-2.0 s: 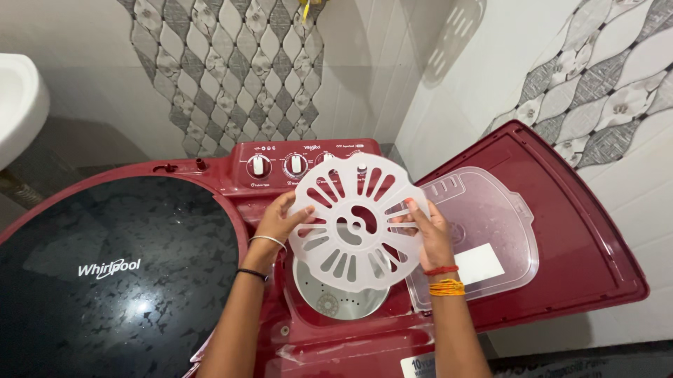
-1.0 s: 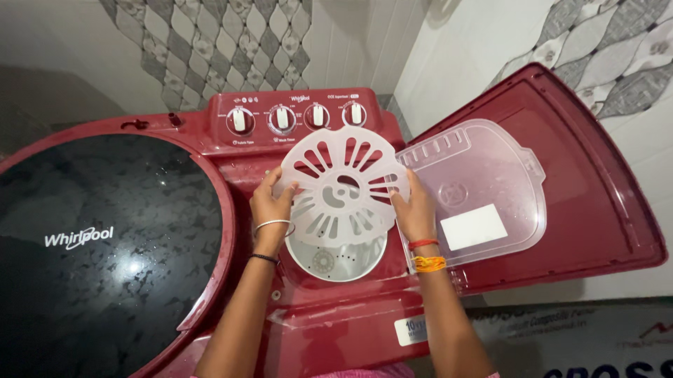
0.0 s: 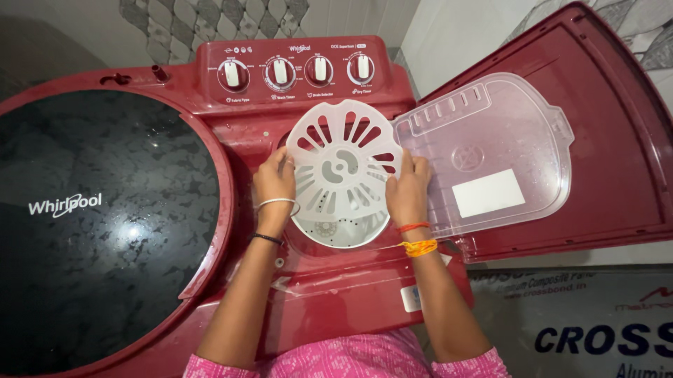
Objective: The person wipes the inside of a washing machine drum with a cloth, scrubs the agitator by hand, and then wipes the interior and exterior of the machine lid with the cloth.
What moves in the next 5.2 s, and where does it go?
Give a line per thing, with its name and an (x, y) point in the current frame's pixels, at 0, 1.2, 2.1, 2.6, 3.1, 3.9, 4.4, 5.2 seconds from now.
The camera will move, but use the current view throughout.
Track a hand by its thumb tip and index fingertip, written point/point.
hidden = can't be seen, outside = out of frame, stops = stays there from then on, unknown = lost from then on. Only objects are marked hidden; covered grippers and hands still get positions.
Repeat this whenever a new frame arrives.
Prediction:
white slotted plastic spin cap: (341, 166) (343, 178) (344, 184) (345, 185) (346, 187) (344, 195) stops
left hand: (289, 162)/(285, 151) (300, 167)/(300, 140) (297, 173)/(303, 147) (298, 173)/(305, 147) (301, 179)/(305, 147) (323, 210)/(342, 177) (322, 219)/(345, 190) (322, 201)/(326, 188)
right hand: (392, 178)/(401, 149) (387, 187)/(394, 163) (369, 202)/(385, 182) (347, 205)/(340, 193) (341, 207)/(328, 200) (335, 214)/(331, 210) (347, 226)/(331, 216) (342, 219)/(335, 211)

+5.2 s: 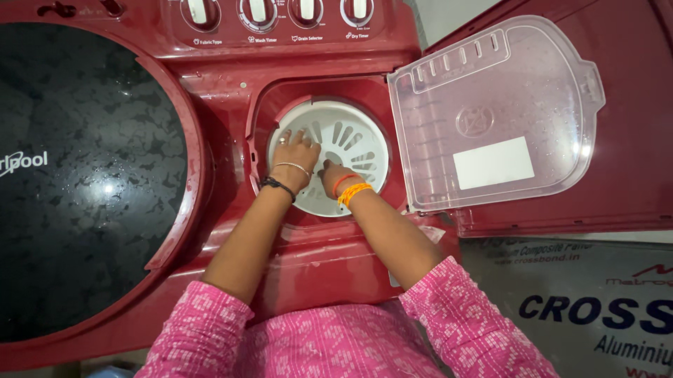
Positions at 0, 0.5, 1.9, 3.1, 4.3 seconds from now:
left hand: (308, 164)/(313, 149) (293, 182)/(291, 152) (287, 165)/(295, 134) (282, 137)/(285, 127) (298, 162)/(295, 139)
right hand: (330, 183)/(323, 174) (327, 200)/(322, 170) (332, 182)/(325, 174) (334, 193)/(311, 157) (323, 176)/(317, 161)

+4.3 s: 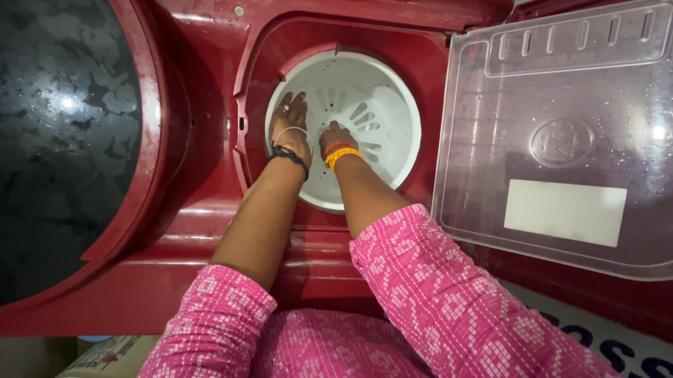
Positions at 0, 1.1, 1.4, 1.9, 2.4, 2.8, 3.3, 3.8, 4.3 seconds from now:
left hand: (301, 145)/(303, 114) (296, 144)/(302, 115) (288, 153)/(295, 120) (313, 147)/(304, 119) (289, 153)/(290, 130) (295, 150)/(295, 128) (292, 160)/(296, 136) (299, 176)/(315, 145) (297, 176)/(319, 146)
right hand: (329, 162)/(326, 142) (328, 152)/(326, 140) (327, 147)/(324, 143) (308, 163)/(303, 150) (309, 157)/(313, 125) (319, 152)/(321, 130) (338, 144)/(334, 134) (339, 149)/(333, 143) (341, 148)/(332, 139)

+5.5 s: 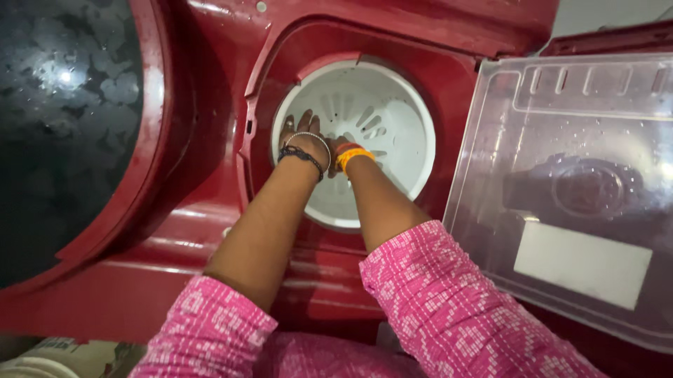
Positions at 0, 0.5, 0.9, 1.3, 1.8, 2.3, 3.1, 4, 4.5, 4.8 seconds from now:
white slotted plastic spin cap: (343, 140) (342, 136) (343, 138) (339, 142) (335, 139) (337, 138) (337, 135) (339, 136) (346, 145) (339, 165)
left hand: (329, 177)/(325, 140) (322, 155)/(326, 125) (316, 161)/(314, 128) (327, 153)/(314, 123) (308, 156)/(304, 127) (311, 146)/(304, 124) (308, 155)/(320, 113) (307, 153)/(304, 130) (322, 145)/(308, 132) (313, 169)/(316, 145)
right hand: (330, 175)/(322, 149) (313, 146)/(322, 136) (329, 160)/(329, 134) (323, 166)/(329, 138) (304, 139)/(314, 131) (313, 150)/(315, 135) (306, 139)/(323, 123) (328, 151)/(334, 131) (323, 165)/(327, 158) (330, 152)/(334, 151)

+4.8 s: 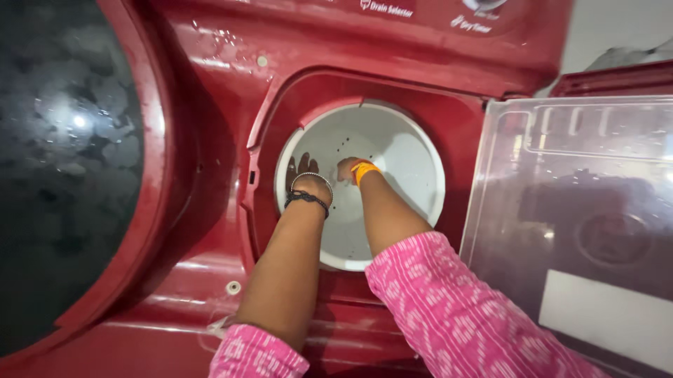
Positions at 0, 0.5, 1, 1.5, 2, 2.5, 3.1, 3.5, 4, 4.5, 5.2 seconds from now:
white cloth with dark trim: hidden hidden hidden hidden hidden (137, 264) (137, 264) (137, 264) (137, 264) (137, 264) (141, 278)
left hand: (323, 200)/(325, 176) (324, 191)/(327, 172) (326, 199)/(330, 188) (348, 218)/(350, 194) (304, 248)/(298, 199) (206, 312)/(173, 262) outside outside outside (113, 325)/(91, 313) (135, 319)/(115, 309)
right hand: (340, 178)/(343, 176) (359, 187)/(346, 178) (369, 194)/(362, 181) (379, 216)/(373, 190) (351, 238)/(353, 198) (307, 252)/(304, 214) outside outside outside (108, 298)/(91, 294) (137, 293)/(125, 287)

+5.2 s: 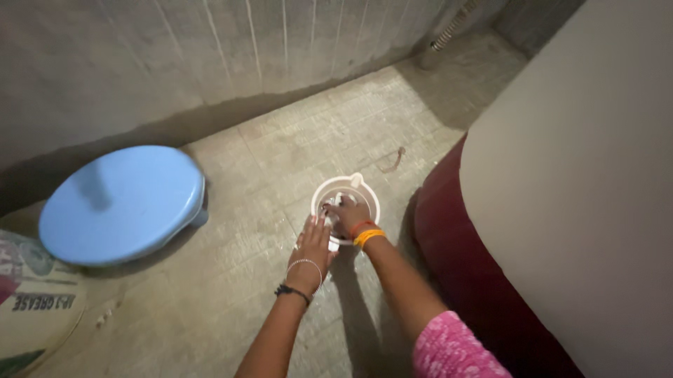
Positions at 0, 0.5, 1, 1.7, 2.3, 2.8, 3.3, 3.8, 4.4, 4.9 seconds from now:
white cloth with dark trim: (336, 212) (339, 223) (340, 210) (341, 208) (346, 206) (356, 201) (336, 169) (348, 171) (340, 182) (341, 176)
left hand: (336, 255)/(327, 226) (339, 257)/(328, 223) (341, 252)/(330, 220) (341, 251)/(330, 220) (344, 250)/(333, 219) (338, 219)/(325, 216) (323, 168)/(338, 169) (333, 159)/(349, 159) (331, 162)/(350, 163) (330, 162)/(346, 165)
right hand: (334, 225)/(327, 208) (337, 224)/(339, 214) (330, 224)/(325, 216) (335, 224)/(330, 213) (339, 226)/(334, 217) (360, 210)/(350, 202) (357, 175)/(344, 166) (339, 171)/(344, 158) (343, 183)/(328, 168) (333, 173)/(336, 169)

